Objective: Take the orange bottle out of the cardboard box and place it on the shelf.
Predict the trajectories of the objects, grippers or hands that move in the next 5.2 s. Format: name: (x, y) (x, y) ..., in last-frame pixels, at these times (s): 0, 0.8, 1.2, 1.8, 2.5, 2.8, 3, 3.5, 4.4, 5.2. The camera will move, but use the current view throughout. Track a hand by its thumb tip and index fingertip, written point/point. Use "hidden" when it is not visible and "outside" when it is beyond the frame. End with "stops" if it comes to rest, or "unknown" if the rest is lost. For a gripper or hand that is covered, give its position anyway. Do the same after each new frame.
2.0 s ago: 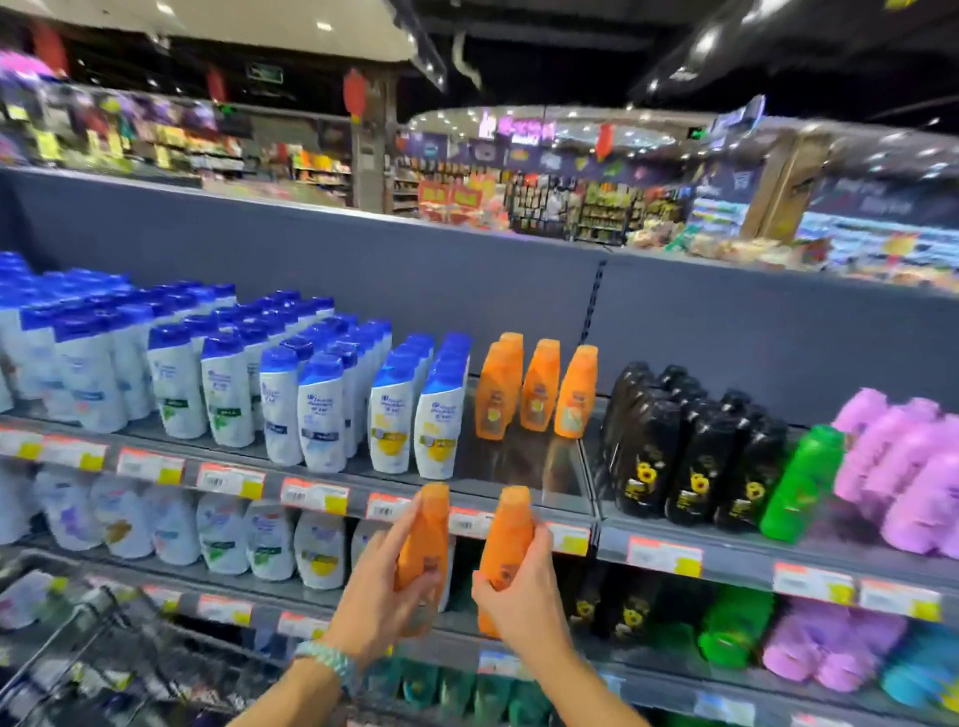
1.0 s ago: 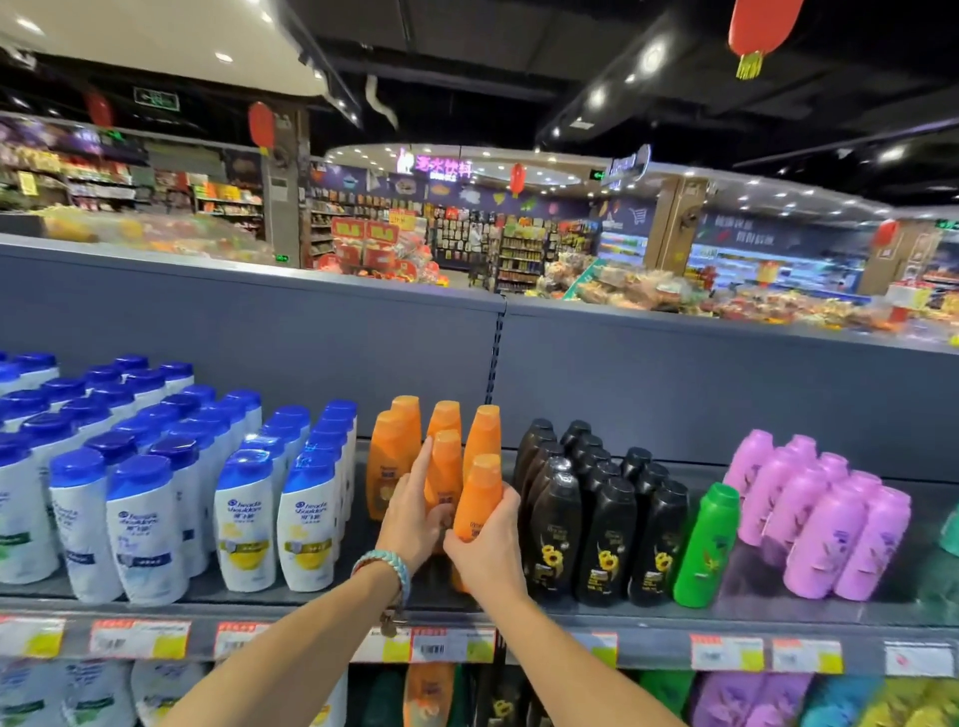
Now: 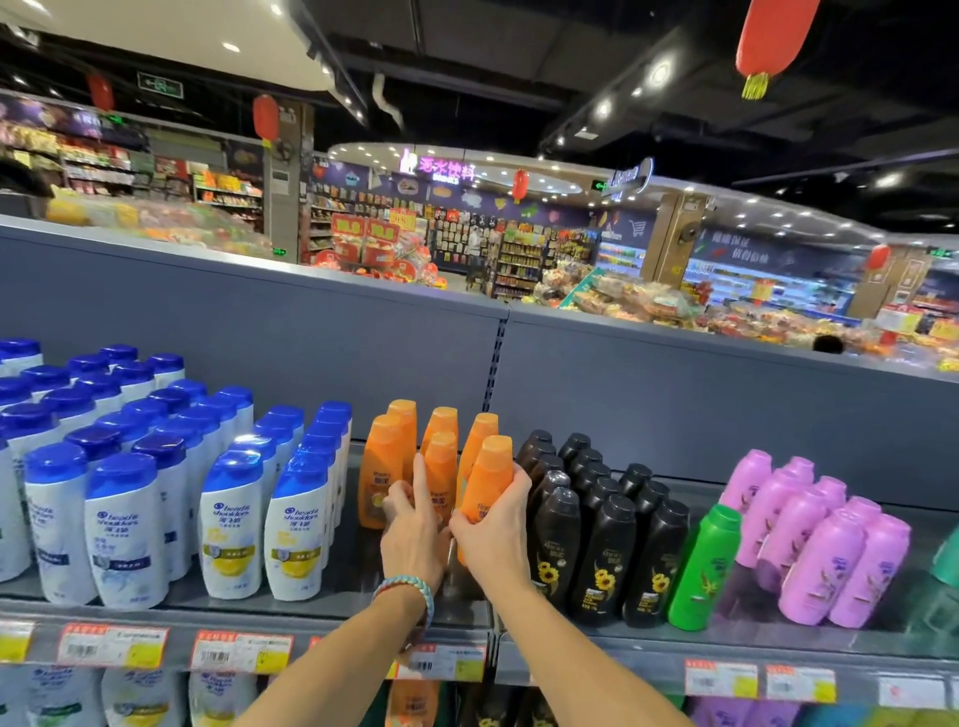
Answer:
orange shampoo bottle: (484, 495) (483, 509) (482, 504) (484, 486) (488, 488) (485, 487) stops
left hand: (451, 516)/(411, 455) (442, 515)/(404, 456) (432, 548)/(407, 551) (427, 566)/(403, 557) (426, 566)/(406, 556) (428, 566)/(405, 555) (427, 566)/(404, 555) (427, 566)/(405, 556) (435, 561)/(424, 481) (343, 697)/(344, 575)
right hand: (452, 509)/(504, 456) (451, 517)/(501, 467) (451, 514)/(501, 467) (446, 496)/(498, 459) (455, 497)/(503, 462) (450, 494)/(501, 458) (451, 492)/(499, 457) (451, 491)/(511, 453) (433, 509)/(478, 457) (367, 690)/(407, 602)

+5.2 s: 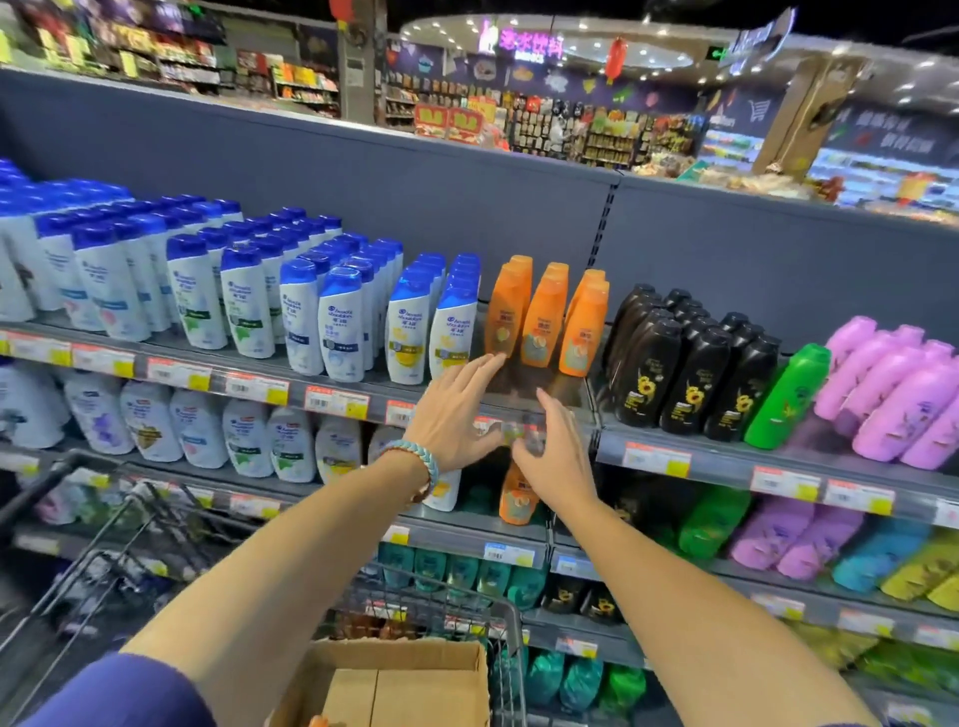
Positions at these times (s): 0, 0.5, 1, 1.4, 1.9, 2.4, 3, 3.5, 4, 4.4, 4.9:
orange shampoo bottle: hidden outside outside outside outside outside (402, 566) (489, 419) (504, 352) (517, 336) (519, 317)
orange shampoo bottle: hidden outside outside outside outside outside (487, 586) (565, 452) (594, 371) (606, 365) (614, 352)
left hand: (503, 428)/(500, 356) (365, 628)/(346, 569) outside/(313, 706) outside/(321, 722) outside outside/(333, 703) (426, 593)/(419, 519) (518, 463)/(514, 381) (540, 386)/(523, 308) (554, 363)/(539, 288) (547, 336)/(531, 267)
right hand: (513, 435)/(538, 389) (426, 627)/(435, 579) outside/(396, 725) outside outside outside (457, 579)/(502, 560) (532, 445)/(574, 427) (563, 362)/(613, 338) (576, 351)/(626, 330) (587, 338)/(633, 316)

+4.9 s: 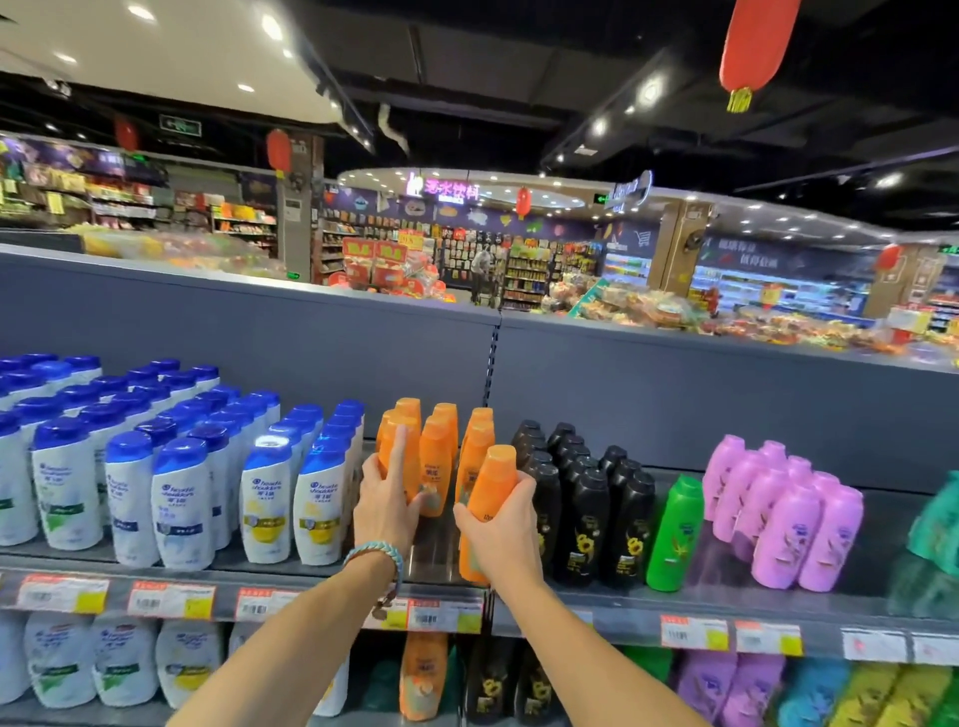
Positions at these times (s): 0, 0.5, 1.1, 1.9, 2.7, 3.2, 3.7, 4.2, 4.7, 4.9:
orange shampoo bottle: (402, 468) (394, 468) (387, 465) (378, 473) stops
orange shampoo bottle: (487, 511) (480, 504) (467, 501) (456, 499) (429, 480) stops
left hand: (427, 490)/(398, 422) (413, 487)/(388, 424) (417, 483)/(382, 428) (408, 559)/(404, 538) (405, 557)/(404, 538) (405, 558)/(403, 539) (404, 559)/(403, 543) (406, 556)/(402, 544) (405, 555)/(403, 548) (399, 545)/(401, 510)
right hand: (457, 499)/(504, 468) (451, 495)/(495, 464) (437, 492)/(483, 461) (428, 496)/(475, 466) (403, 470)/(454, 453) (397, 469)/(446, 452) (405, 469)/(451, 452) (414, 469)/(454, 453) (418, 471)/(466, 443) (428, 476)/(472, 440)

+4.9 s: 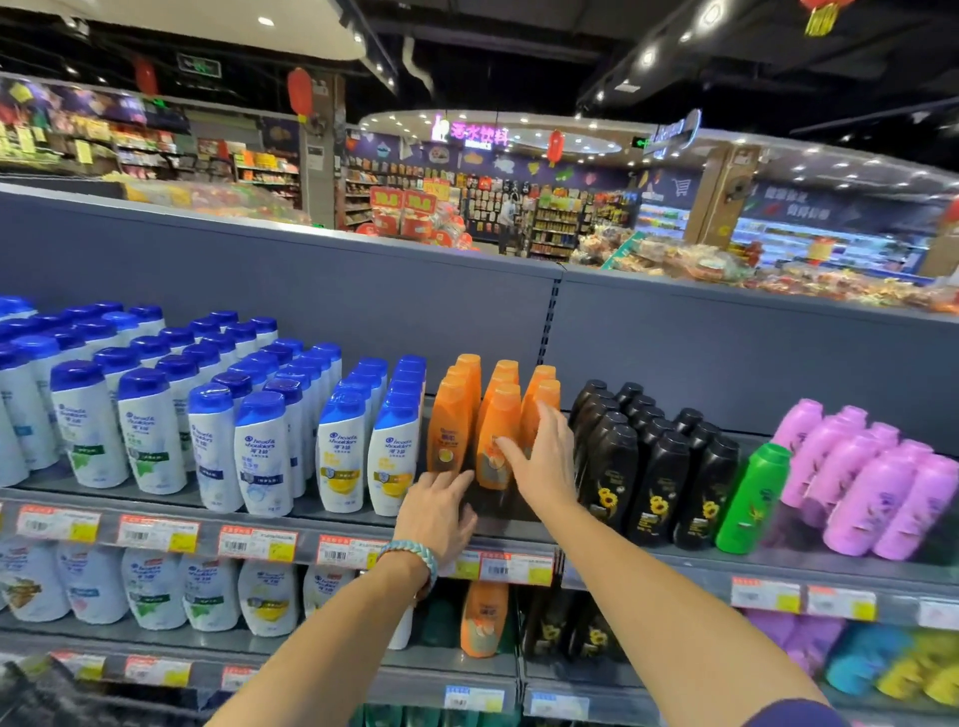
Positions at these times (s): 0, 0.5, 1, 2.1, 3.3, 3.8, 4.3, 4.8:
orange shampoo bottle: hidden hidden outside outside outside outside outside (402, 572)
orange shampoo bottle: hidden hidden outside outside outside outside outside (479, 634)
left hand: (472, 501)/(470, 466) (484, 492)/(469, 419) (423, 588)/(410, 508) outside outside outside outside (440, 605)/(412, 537)
right hand: (500, 434)/(542, 399) (495, 464)/(555, 409) (463, 591)/(498, 517) outside outside outside outside (432, 627)/(516, 533)

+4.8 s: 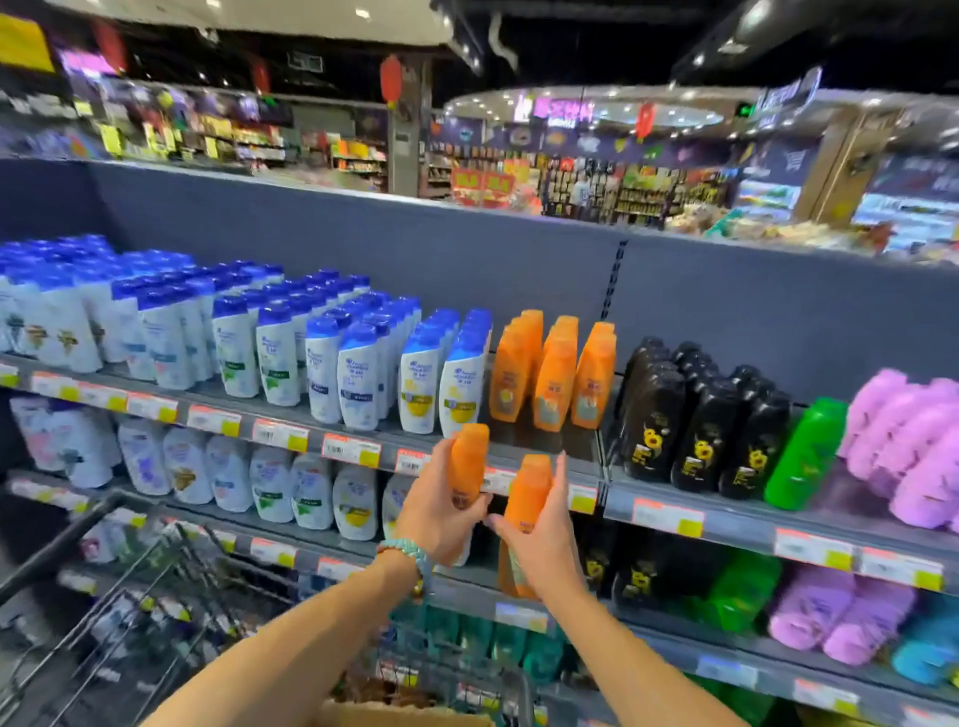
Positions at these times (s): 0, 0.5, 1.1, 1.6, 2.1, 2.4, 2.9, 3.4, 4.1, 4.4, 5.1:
orange shampoo bottle: (465, 472) (516, 407) (521, 384) (526, 384) (522, 385) (522, 393) (523, 395) (523, 391) (529, 397) (530, 399) (521, 379)
orange shampoo bottle: (524, 522) (581, 448) (601, 401) (595, 381) stops
left hand: (493, 493)/(473, 436) (555, 421)/(522, 353) (560, 393)/(529, 351) (562, 390)/(531, 355) (558, 392)/(531, 361) (557, 394)/(531, 361) (558, 394)/(533, 362) (556, 389)/(535, 355) (565, 396)/(539, 366) (565, 395)/(540, 367) (542, 382)/(515, 353)
right hand: (486, 508)/(562, 447) (543, 430)/(606, 393) (563, 386)/(624, 359) (568, 363)/(611, 350) (572, 372)/(611, 361) (570, 375)/(610, 365) (571, 375)/(613, 364) (568, 365)/(637, 340) (563, 385)/(601, 350) (561, 396)/(581, 374) (564, 416)/(597, 385)

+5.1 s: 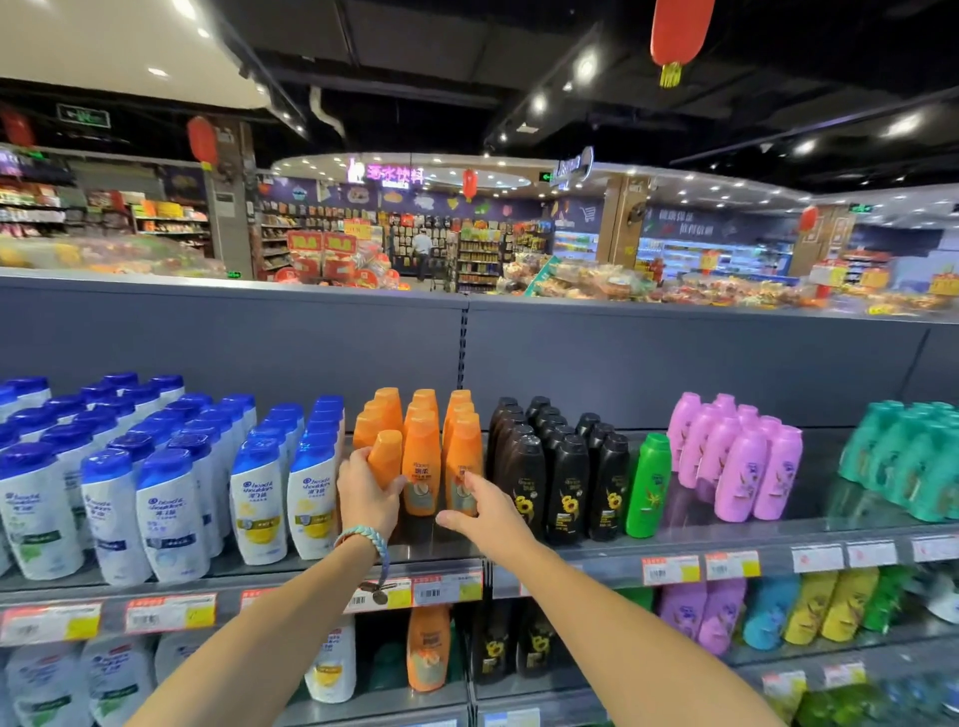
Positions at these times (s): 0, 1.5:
left hand: (406, 474)/(371, 449) (388, 491)/(394, 418)
right hand: (433, 512)/(462, 466) (448, 573)/(460, 503)

